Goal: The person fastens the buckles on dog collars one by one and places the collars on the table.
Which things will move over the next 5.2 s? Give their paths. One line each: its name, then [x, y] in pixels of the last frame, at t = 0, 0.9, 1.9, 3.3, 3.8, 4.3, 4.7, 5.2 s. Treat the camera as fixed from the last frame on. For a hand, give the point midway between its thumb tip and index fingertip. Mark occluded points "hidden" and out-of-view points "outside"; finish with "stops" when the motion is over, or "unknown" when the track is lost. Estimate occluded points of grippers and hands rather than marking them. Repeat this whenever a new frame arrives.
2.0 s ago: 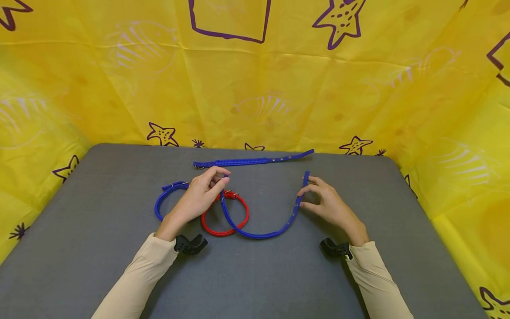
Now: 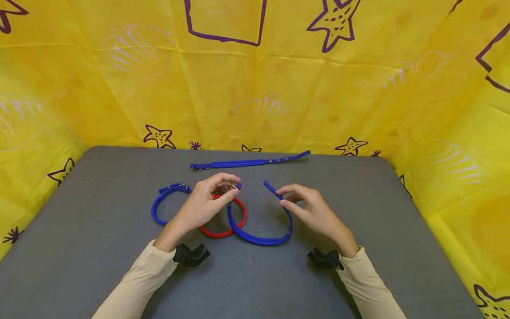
left hand: [236, 188] [248, 200] [253, 209] [247, 211] [252, 217] [251, 214] [247, 210] [241, 207]
right hand: [276, 201] [268, 210] [263, 215] [264, 216] [261, 218] [260, 219] [263, 216] [265, 215]

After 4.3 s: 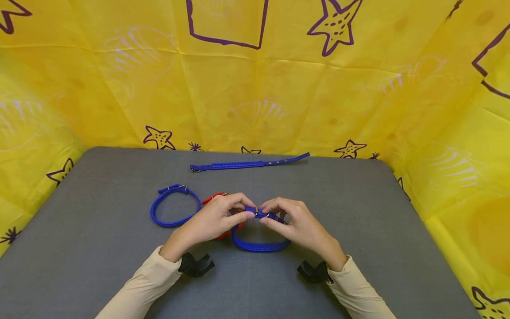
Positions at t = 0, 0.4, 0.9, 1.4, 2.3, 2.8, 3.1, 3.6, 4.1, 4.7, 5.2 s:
left hand: [251, 215] [247, 211] [241, 208] [250, 217] [240, 213] [247, 216] [243, 218] [241, 225] [245, 221] [240, 223] [243, 227]

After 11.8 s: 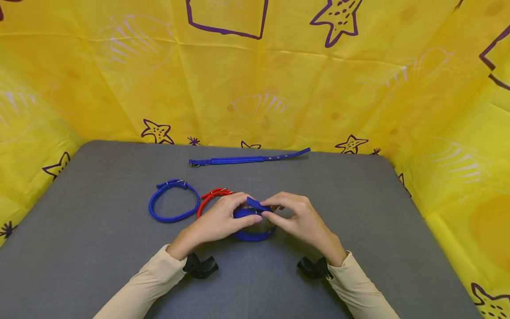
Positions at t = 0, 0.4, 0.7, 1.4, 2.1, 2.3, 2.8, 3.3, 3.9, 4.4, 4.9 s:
blue dog collar: [254, 237] [251, 241] [249, 243] [248, 246] [246, 241] [247, 237] [257, 239] [266, 237] [269, 222] [270, 229] [268, 233]
left hand: [255, 219] [256, 214] [257, 210] [258, 214] [254, 206] [253, 204] [252, 202] [251, 201] [246, 199] [247, 207] [242, 200]
right hand: [259, 213] [262, 208] [265, 206] [268, 209] [259, 213] [259, 212] [267, 204] [273, 199] [279, 192] stops

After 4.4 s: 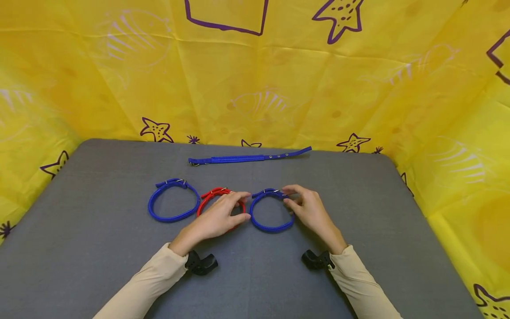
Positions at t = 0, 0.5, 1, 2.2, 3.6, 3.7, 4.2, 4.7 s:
blue dog collar: [249, 159] [249, 159] [249, 159] [249, 159] [252, 158] [253, 158] [258, 169] [262, 188]
left hand: [247, 207] [242, 200] [220, 178] [198, 155] [199, 161] [200, 160] [202, 164] [208, 177]
right hand: [280, 196] [282, 195] [290, 180] [301, 154] [300, 148] [302, 149] [311, 154] [311, 165]

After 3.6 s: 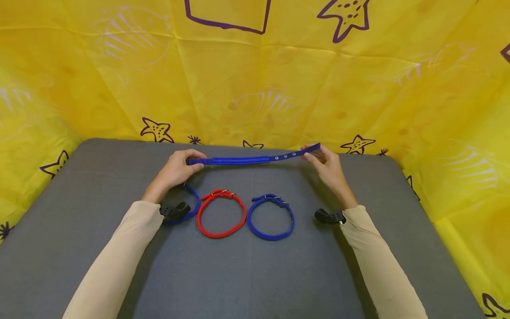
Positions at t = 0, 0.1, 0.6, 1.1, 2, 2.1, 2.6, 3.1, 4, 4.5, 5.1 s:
blue dog collar: [253, 160] [254, 160] [259, 172] [264, 192] [267, 228] [267, 233] [265, 256] [259, 265] [258, 262] [262, 262] [264, 262]
left hand: [200, 162] [200, 161] [202, 166] [208, 179] [228, 198] [232, 203] [244, 225] [249, 231] [250, 224] stops
right hand: [303, 150] [305, 151] [314, 156] [315, 169] [302, 192] [300, 195] [287, 212] [271, 226] [267, 225] [272, 221] [272, 222]

